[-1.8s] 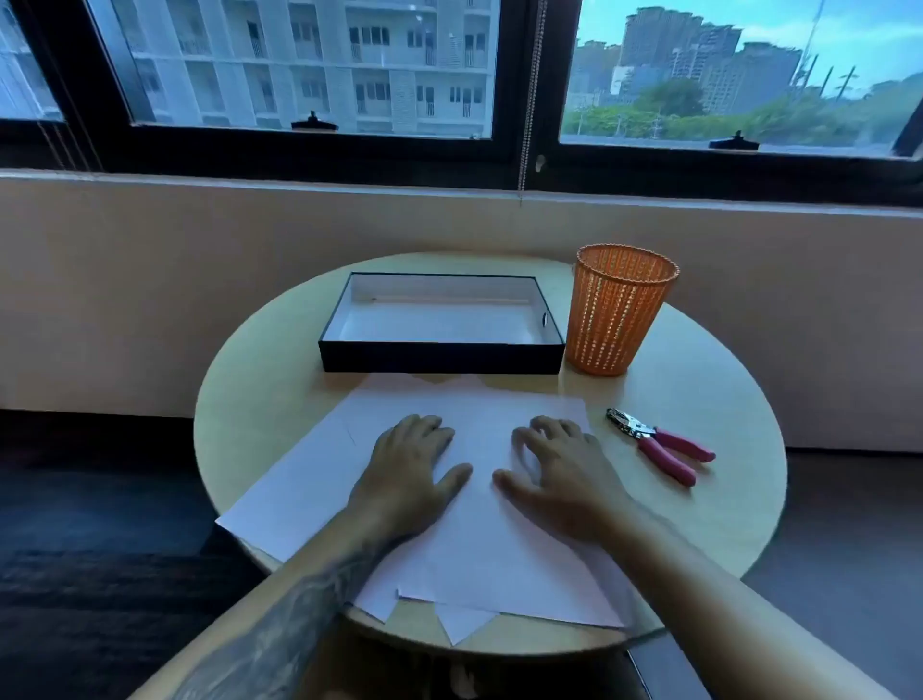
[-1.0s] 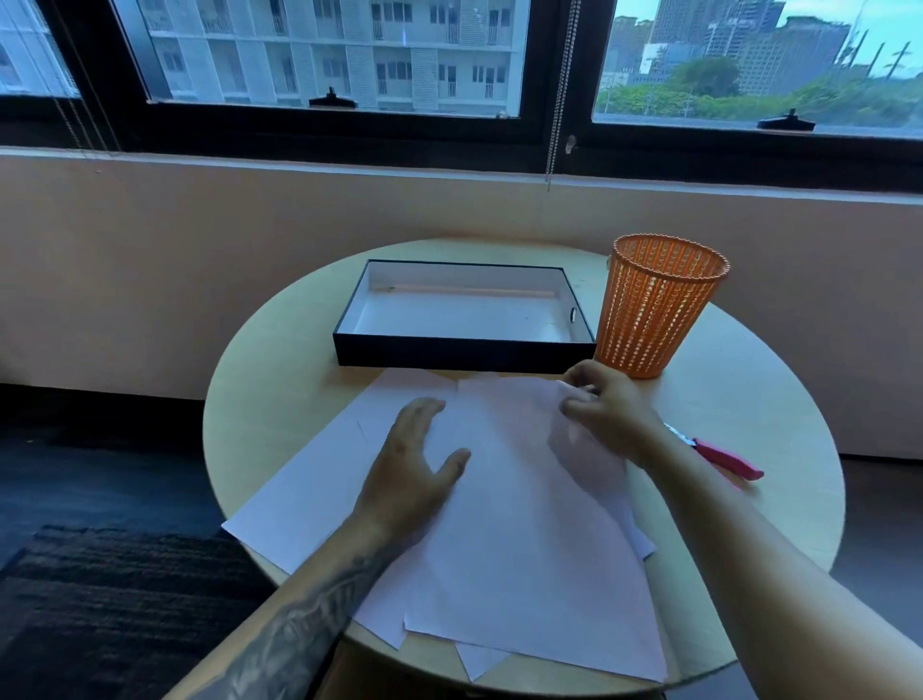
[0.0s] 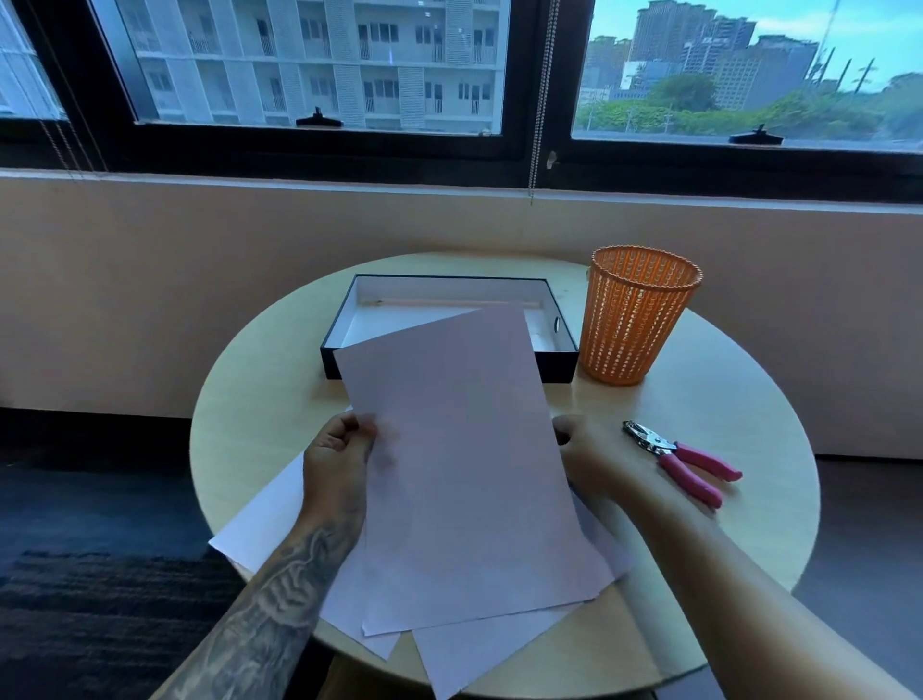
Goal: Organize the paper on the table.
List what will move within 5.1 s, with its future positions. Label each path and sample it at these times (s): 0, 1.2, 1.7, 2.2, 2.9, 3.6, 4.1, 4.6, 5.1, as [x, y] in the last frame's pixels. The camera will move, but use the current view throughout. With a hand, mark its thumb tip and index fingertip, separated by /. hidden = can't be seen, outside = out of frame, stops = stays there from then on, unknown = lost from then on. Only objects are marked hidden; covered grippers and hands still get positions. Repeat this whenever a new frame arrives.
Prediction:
white paper sheet: [464, 469] [473, 482] [469, 483] [477, 490] [473, 579] hidden hidden hidden hidden
white paper sheet: [505, 628] [617, 287] [593, 342] [597, 299] [493, 430] [495, 365] [408, 348] [340, 383] [361, 388]
white paper sheet: [274, 527] [274, 527] [274, 527] [274, 527] [274, 527] [274, 527] [274, 527] [393, 541] [537, 538]
left hand: [374, 426]/[382, 416] [379, 427]/[387, 411] [383, 419]/[390, 416] [383, 420]/[391, 415] [401, 395]/[416, 384] [428, 358]/[428, 348] [371, 369]/[370, 373] [313, 399]/[307, 399] [327, 404]/[326, 398]
right hand: [535, 450]/[543, 453] [676, 307]/[688, 303] [675, 296]/[675, 278] [663, 262]/[672, 263] [558, 407]/[560, 376] [570, 352]/[577, 335] [551, 367]/[550, 350] [496, 465]/[492, 452] [580, 446]/[589, 455]

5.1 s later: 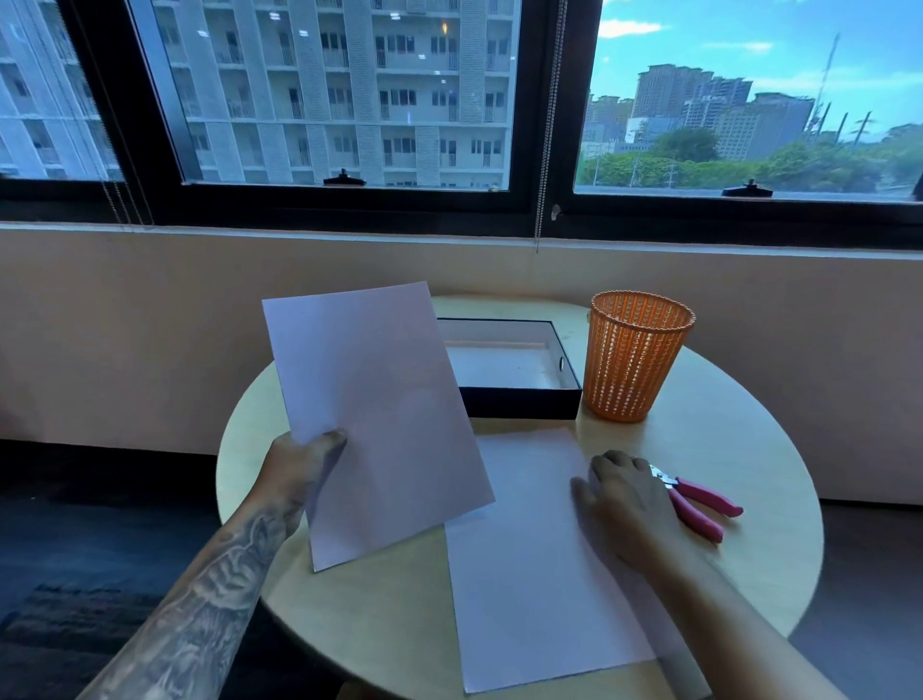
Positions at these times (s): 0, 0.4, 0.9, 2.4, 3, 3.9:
white paper sheet: [378, 419] [376, 428] [347, 428] hidden hidden hidden
white paper sheet: [537, 556] [550, 546] [565, 541] [471, 385] [495, 384] [494, 402]
left hand: [346, 435]/[345, 429] [343, 442]/[343, 439] [313, 444]/[313, 447] [412, 387]/[416, 381] [347, 353]/[361, 343] [390, 414]/[397, 416]
right hand: [584, 479]/[593, 488] [589, 484]/[604, 453] [624, 466]/[618, 470] [563, 405]/[583, 380] [601, 406]/[596, 391] [589, 431]/[586, 415]

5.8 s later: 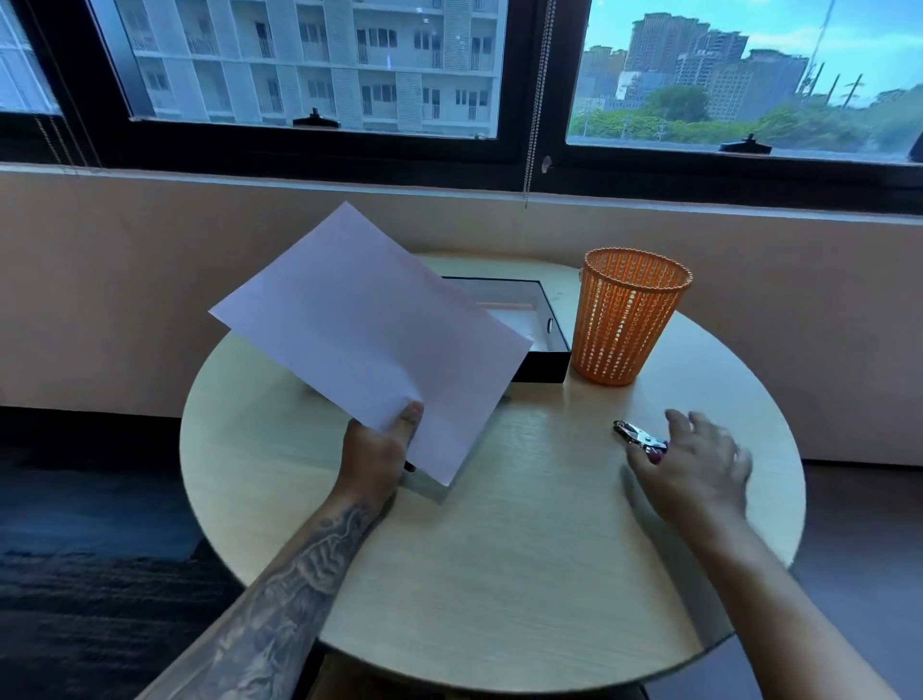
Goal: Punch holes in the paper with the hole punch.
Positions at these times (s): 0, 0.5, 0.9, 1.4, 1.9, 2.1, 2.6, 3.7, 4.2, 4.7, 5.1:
white paper sheet: hidden [371, 349] [370, 352] [370, 350] [368, 348] [367, 348] [367, 346] [381, 328] [386, 328] [373, 320] [378, 322]
pink-handled hole punch: [649, 446] [530, 447] [515, 457] [498, 500] [490, 504] [486, 505] [485, 506] [469, 495] [470, 495] [537, 456] [519, 438]
right hand: [638, 452]/[663, 434] [545, 433]/[524, 454] [534, 440]/[502, 476] [489, 466]/[506, 513] [474, 471]/[501, 524] [468, 472]/[500, 527] [467, 472]/[502, 524] [457, 476]/[513, 516] [463, 477]/[521, 519] [527, 425]/[537, 466] [507, 417]/[487, 420]

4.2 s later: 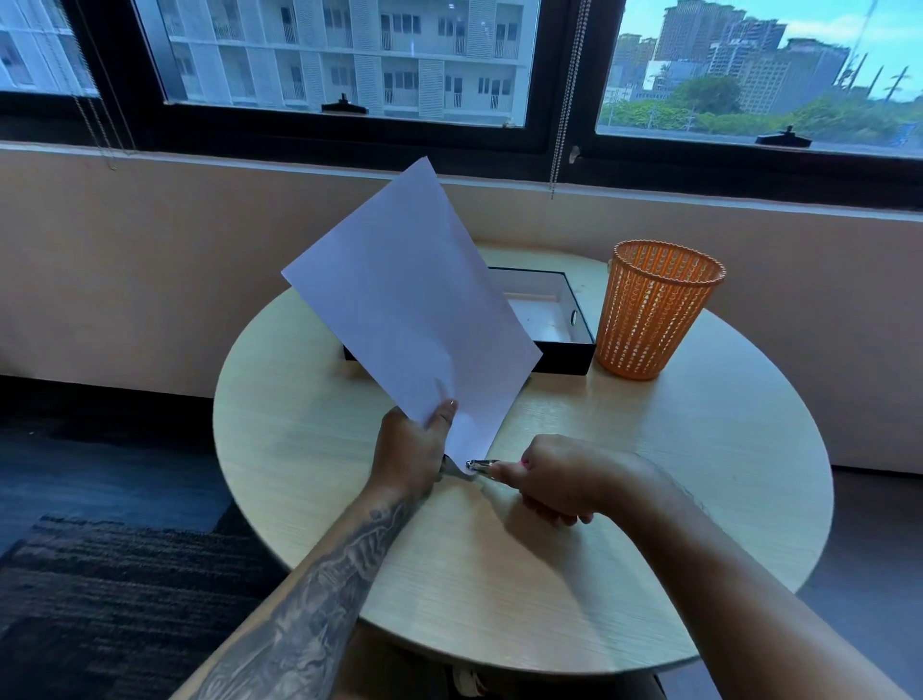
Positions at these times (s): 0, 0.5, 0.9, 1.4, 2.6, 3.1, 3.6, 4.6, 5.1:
white paper sheet: [415, 313] [404, 305] [408, 307] [444, 311] [424, 372] stops
pink-handled hole punch: [505, 476] [571, 432] [548, 411] [553, 397] [539, 420] [534, 456] [529, 454] [528, 452] [532, 464]
left hand: [451, 400]/[444, 431] [446, 394]/[440, 414] [437, 395]/[431, 408] [461, 398]/[459, 392] [477, 409]/[481, 468] unknown
right hand: [488, 462]/[543, 506] [554, 413]/[561, 454] [534, 405]/[514, 407] [543, 386]/[510, 388] [524, 414]/[505, 425] [522, 449]/[508, 482] [513, 449]/[511, 480] [507, 445]/[514, 476] [511, 454]/[522, 486]

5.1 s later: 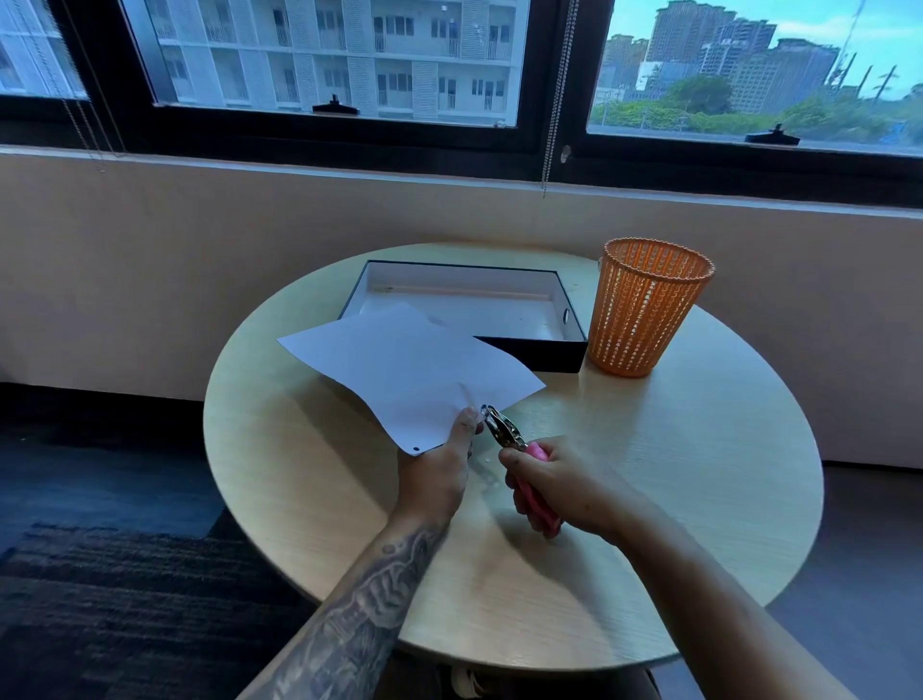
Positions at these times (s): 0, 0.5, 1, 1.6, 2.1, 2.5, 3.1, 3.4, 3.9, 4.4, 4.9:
white paper sheet: [411, 371] [441, 374] [453, 376] [430, 383] [407, 383] [391, 386] [386, 393] stops
pink-handled hole punch: [524, 462] [533, 470] [536, 470] [581, 401] [547, 400] [556, 420] [540, 454] [537, 454] [532, 451] [530, 453] [533, 461]
left hand: [469, 404]/[477, 429] [482, 422]/[478, 419] [484, 415]/[470, 443] [459, 421]/[464, 454] [483, 408]/[503, 435] [488, 408]/[503, 441] [483, 396]/[502, 426] [482, 397]/[502, 426] [481, 394]/[501, 418] [483, 400]/[502, 426] [483, 411]/[501, 441]
right hand: [502, 452]/[514, 484] [515, 464]/[527, 495] [510, 457]/[530, 493] [551, 414]/[551, 414] [523, 404]/[511, 411] [532, 425]/[528, 439] [519, 445]/[522, 480] [515, 444]/[521, 479] [512, 439]/[515, 474] [509, 440]/[515, 479] [514, 451]/[527, 486]

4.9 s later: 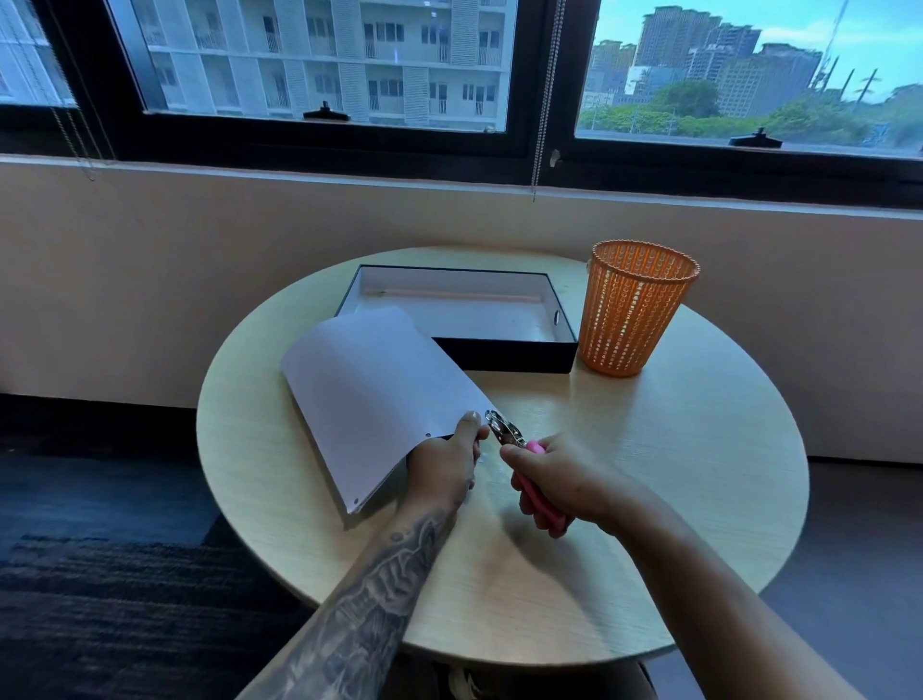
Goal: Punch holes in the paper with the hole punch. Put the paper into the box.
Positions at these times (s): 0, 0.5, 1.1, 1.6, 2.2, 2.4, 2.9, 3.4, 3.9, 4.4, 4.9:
white paper sheet: [375, 397] [387, 387] [390, 394] [396, 404] [436, 372] [480, 289] [486, 223] [471, 289] [432, 249] [459, 257] [456, 311]
pink-handled hole punch: [525, 460] [527, 450] [560, 432] [589, 458] stops
left hand: [475, 412]/[493, 441] [481, 418]/[497, 446] [477, 419]/[491, 450] [481, 432]/[495, 466] [512, 469]/[499, 502] [419, 412]/[438, 407] [402, 249]/[413, 235] [405, 310]/[417, 298] [392, 297]/[400, 290] [373, 262]/[366, 248] [398, 310]/[389, 313]
right hand: [506, 451]/[519, 484] [513, 455]/[530, 480] [555, 421]/[564, 451] [542, 395]/[567, 396] [498, 358]/[491, 335] [544, 307]/[541, 279] [539, 277]/[545, 253] [529, 325]/[525, 302] [537, 315]/[562, 309] [539, 318]/[538, 308] [535, 318]/[523, 316]

